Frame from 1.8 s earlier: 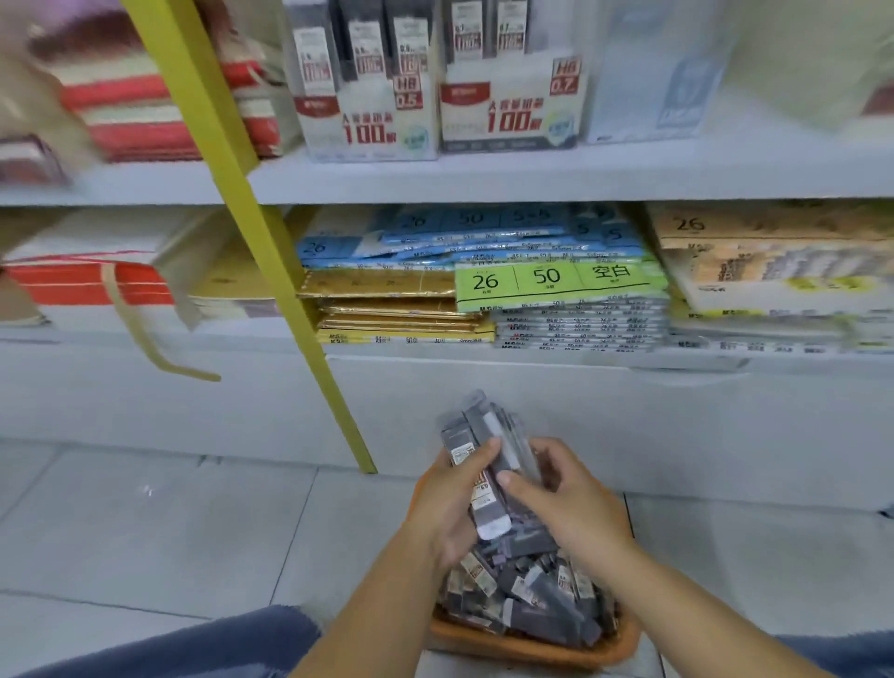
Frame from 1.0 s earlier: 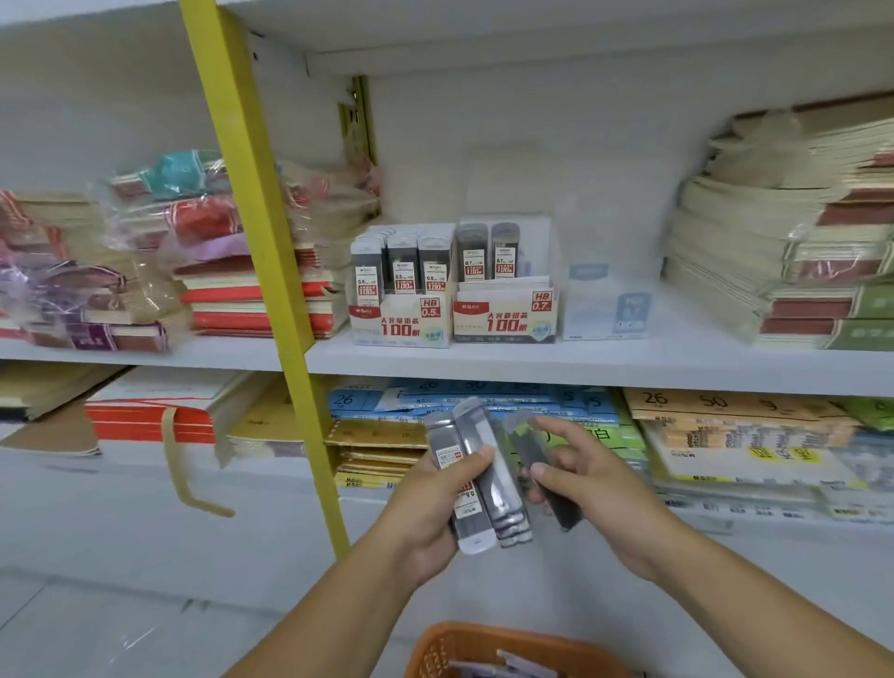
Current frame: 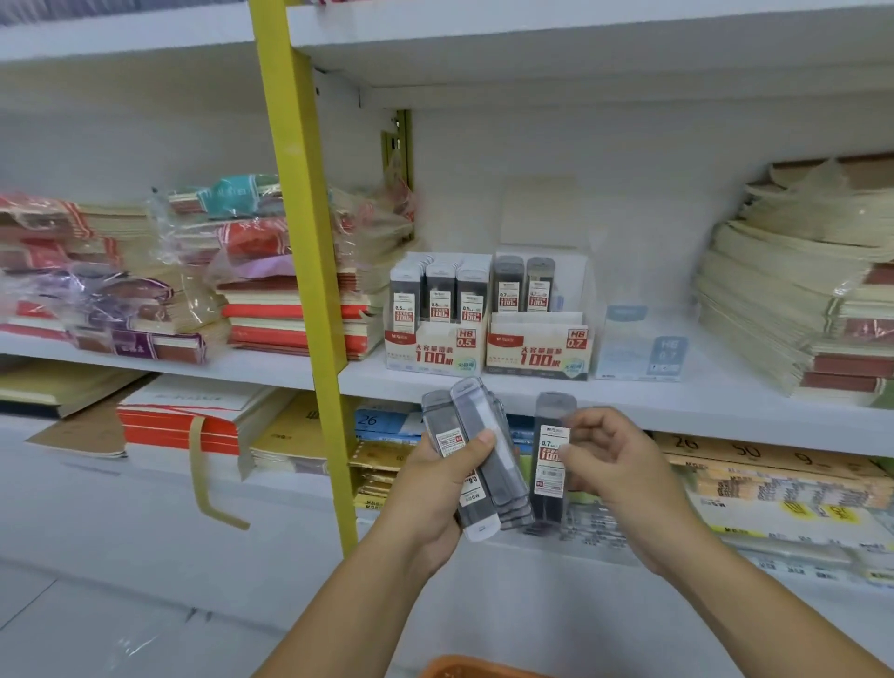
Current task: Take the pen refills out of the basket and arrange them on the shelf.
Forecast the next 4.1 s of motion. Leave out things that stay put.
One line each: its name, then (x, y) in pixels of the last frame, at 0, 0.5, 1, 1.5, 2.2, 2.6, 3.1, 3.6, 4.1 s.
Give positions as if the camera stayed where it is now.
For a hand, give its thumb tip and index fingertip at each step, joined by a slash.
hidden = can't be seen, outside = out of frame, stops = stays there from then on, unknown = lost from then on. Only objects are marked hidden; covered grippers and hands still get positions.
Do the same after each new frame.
clear case of dark refills: (552, 459) (545, 242) (536, 282) (535, 284) (535, 284) (535, 284) hidden hidden hidden
clear case of dark refills: (490, 442) (447, 355) (456, 351) (489, 389) (517, 394) (527, 402) (536, 253) (536, 279) (531, 281)
clear case of dark refills: hidden hidden hidden hidden (489, 411) (490, 409) (456, 355) (464, 358) (500, 398)
clear case of dark refills: (461, 468) (424, 385) (435, 382) (454, 422) (460, 431) (457, 429) (429, 378) (435, 381) (470, 418)
left hand: (492, 436)/(490, 418) (446, 350)/(442, 335) (460, 347)/(456, 333) (487, 386)/(483, 370) (493, 402)/(480, 378) (492, 398)/(480, 377) (456, 344)/(443, 325) (465, 351)/(461, 335) (506, 391)/(498, 369)
right hand: (554, 451)/(554, 420) (552, 233)/(553, 193) (538, 260)/(539, 243) (501, 404)/(504, 390) (527, 398)/(507, 388) (529, 406)/(536, 349) (545, 242)/(541, 203) (545, 268)/(538, 251) (504, 407)/(513, 368)

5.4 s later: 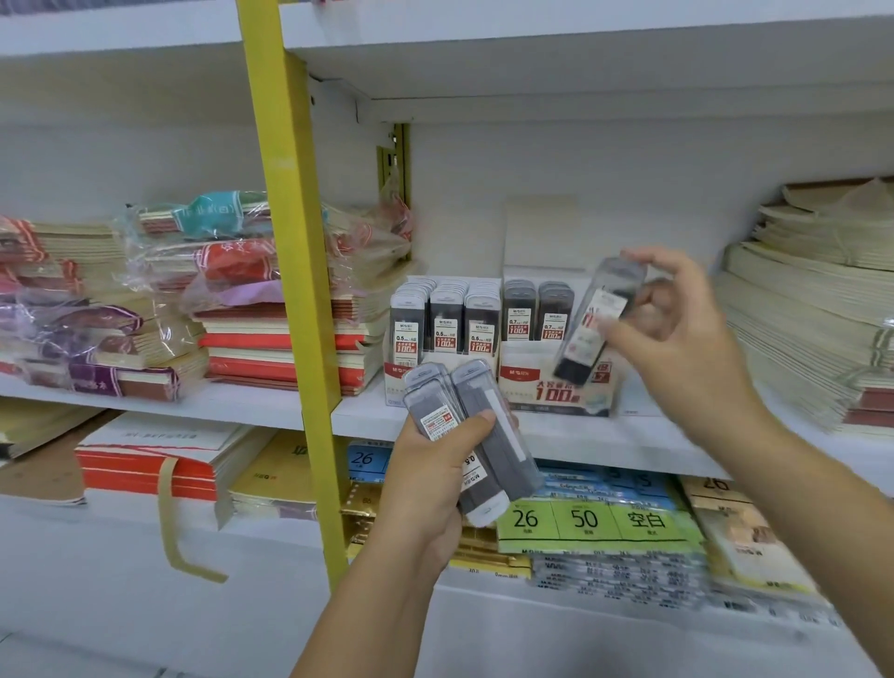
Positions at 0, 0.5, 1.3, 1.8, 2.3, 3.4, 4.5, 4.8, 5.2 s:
clear case of dark refills: (598, 322) (553, 301) (555, 315) stops
clear case of dark refills: (497, 426) (482, 409) (535, 467) (564, 457) (607, 368) (584, 314) (584, 314) hidden hidden
clear case of dark refills: hidden hidden hidden (517, 463) (513, 440) (507, 407) (575, 451) (615, 282) (589, 308)
clear case of dark refills: (457, 449) (445, 431) (490, 482) (480, 481) (474, 460) (471, 427) (498, 493) (487, 458) (491, 427)
left hand: (489, 415)/(482, 392) (474, 396)/(463, 374) (530, 456)/(528, 428) (518, 460)/(521, 433) (511, 433)/(510, 402) (502, 403)/(508, 376) (550, 470)/(534, 448) (526, 416)/(523, 419) (509, 410)/(516, 393)
right hand: (599, 319)/(626, 252) (560, 282)/(557, 263) (539, 468)/(535, 413) (565, 466)/(556, 430) (597, 381)/(629, 284) (587, 267)/(584, 267) (593, 417)/(585, 375) (626, 258)/(623, 219) (588, 283)/(592, 274)

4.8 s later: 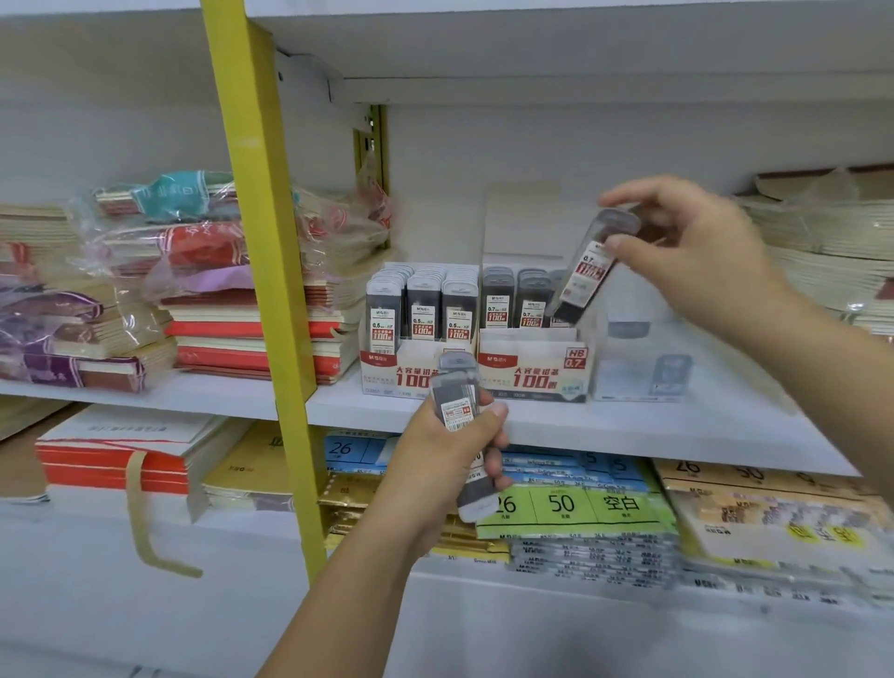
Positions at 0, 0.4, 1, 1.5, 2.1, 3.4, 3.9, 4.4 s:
clear case of dark refills: (591, 267) (567, 294) (565, 300) (565, 300) (565, 300) hidden hidden hidden
clear case of dark refills: (464, 445) (468, 413) (506, 450) (560, 488) (504, 356) hidden hidden hidden
clear case of dark refills: hidden hidden (472, 436) (463, 437) (393, 423) (405, 412) (494, 363) (565, 289)
clear case of dark refills: hidden hidden hidden hidden hidden (374, 422) (417, 431) (437, 396)
left hand: (503, 402)/(500, 405) (486, 397)/(494, 379) (518, 421)/(527, 403) (507, 426)/(501, 436) (415, 396)/(426, 405) (420, 402)/(422, 384) (442, 398)/(451, 386) (444, 372)/(458, 365)
right hand: (602, 242)/(599, 202) (566, 270)/(569, 260) (515, 404)/(510, 399) (526, 440)/(509, 427) (548, 332)/(559, 317) (420, 362)/(409, 331) (520, 332)/(519, 296) (570, 268)/(573, 249)

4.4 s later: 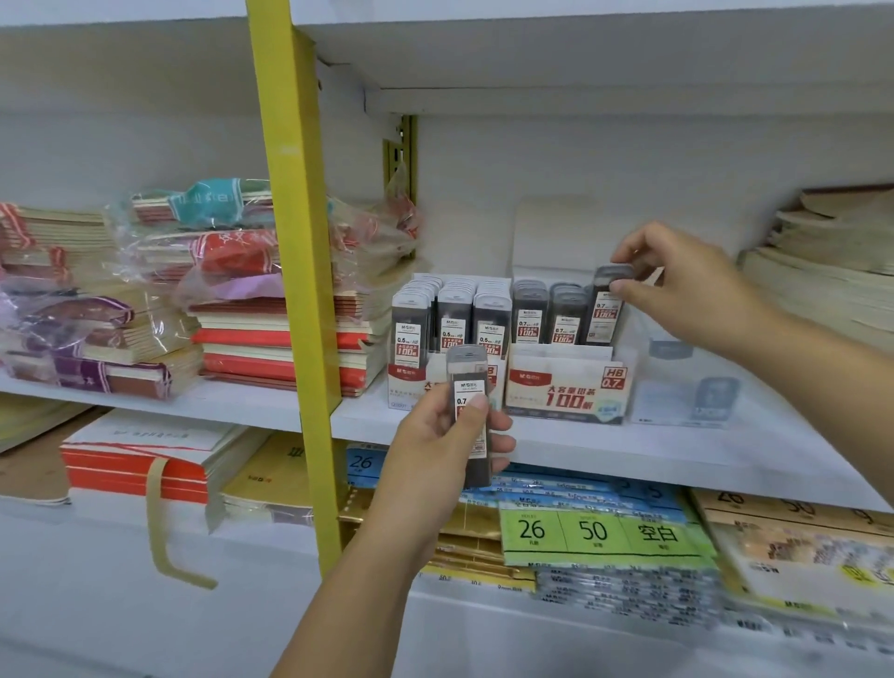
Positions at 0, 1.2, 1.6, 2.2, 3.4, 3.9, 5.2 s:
clear case of dark refills: (469, 415) (632, 323) (616, 305) (604, 317) stops
left hand: (477, 390)/(492, 383) (537, 407)/(541, 382) (553, 404)/(534, 354) (533, 433)/(536, 399) outside outside (561, 534)/(548, 518)
right hand: (609, 284)/(613, 265) (663, 297)/(685, 270) (625, 283)/(623, 262) (656, 358)/(635, 335) outside outside (550, 535)/(542, 494)

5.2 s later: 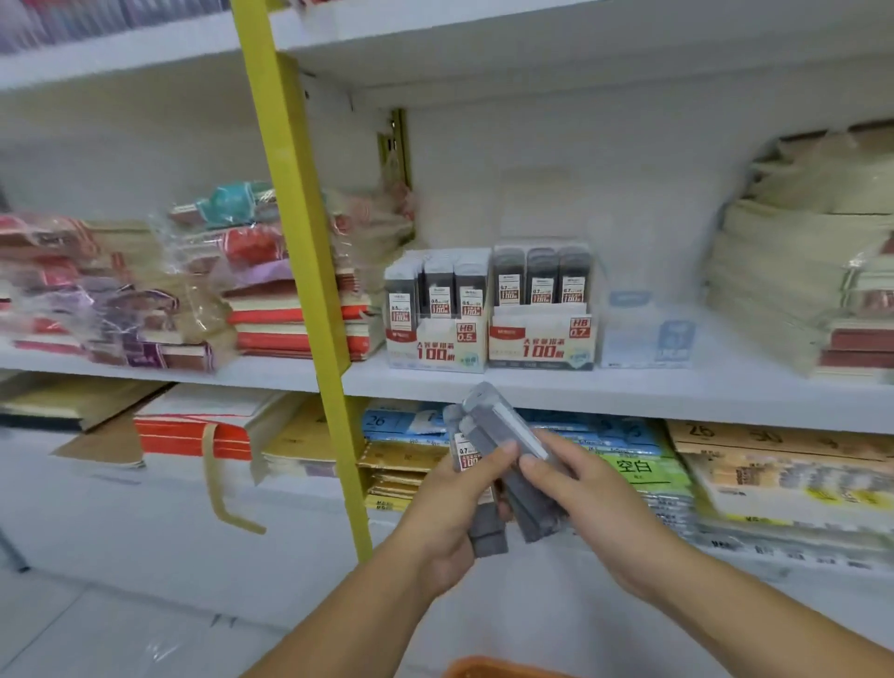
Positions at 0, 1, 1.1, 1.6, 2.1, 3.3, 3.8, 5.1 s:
clear case of dark refills: (520, 456) (515, 402) (522, 381) (503, 279) stops
clear case of dark refills: hidden (478, 414) (471, 404) (444, 356) (461, 373) (532, 286) (534, 275) (534, 274)
clear case of dark refills: hidden hidden hidden hidden hidden (460, 374) (450, 369) (507, 393)
clear case of dark refills: (475, 478) (433, 404) (427, 395) (405, 355) (418, 370) (422, 372) (417, 367) (448, 409)
left hand: (522, 450)/(521, 445) (490, 387)/(476, 369) (485, 378)/(467, 364) (448, 333)/(430, 320) (468, 350)/(458, 340) (460, 348)/(455, 337) (452, 346)/(448, 330) (497, 396)/(490, 376)
right hand: (517, 454)/(510, 422) (513, 416)/(525, 335) (504, 403)/(527, 298) (504, 278)/(496, 243) (481, 352)/(478, 327) (522, 310)/(549, 212) (510, 275)/(500, 244) (515, 399)/(511, 324)

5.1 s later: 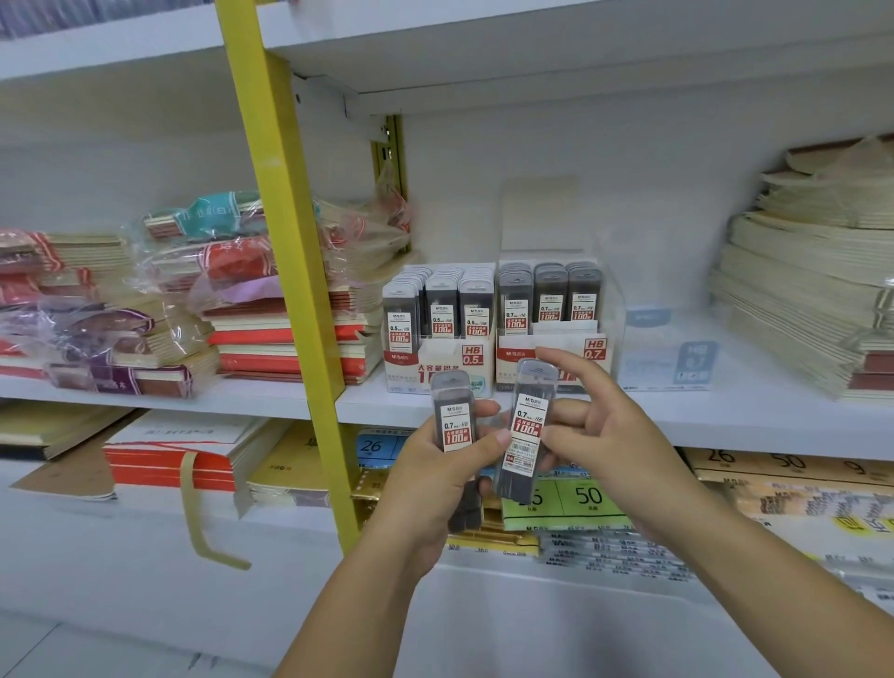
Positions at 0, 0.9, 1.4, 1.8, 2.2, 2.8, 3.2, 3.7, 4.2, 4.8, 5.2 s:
clear case of dark refills: (527, 431) (544, 291) (578, 290) (578, 290) (578, 290) (578, 290) (578, 290) (578, 290) hidden hidden hidden
clear case of dark refills: (457, 445) (454, 398) (500, 418) (547, 346) (523, 286) (513, 308) (514, 305) (514, 305) (514, 305) (514, 305) hidden
clear case of dark refills: hidden (431, 419) (467, 457) (465, 450) (439, 420) (459, 425) (489, 418) (533, 382) (551, 290) (547, 299) hidden
left hand: (509, 428)/(502, 406) (468, 383)/(470, 378) (509, 422)/(514, 407) (478, 411)/(497, 399) (445, 387)/(456, 377) (457, 392)/(460, 376) (466, 387)/(474, 384) (490, 367)/(496, 349) (514, 389)/(500, 338) (511, 397)/(502, 342) outside
right hand: (529, 431)/(526, 351) (521, 297)/(507, 270) (517, 379)/(512, 352) (580, 319)/(586, 297) (527, 264)/(519, 238) (528, 303)/(514, 265) (529, 436)/(529, 416) (535, 390)/(535, 305) (552, 285)/(538, 250) (572, 278)/(558, 246) (629, 676)/(611, 662)

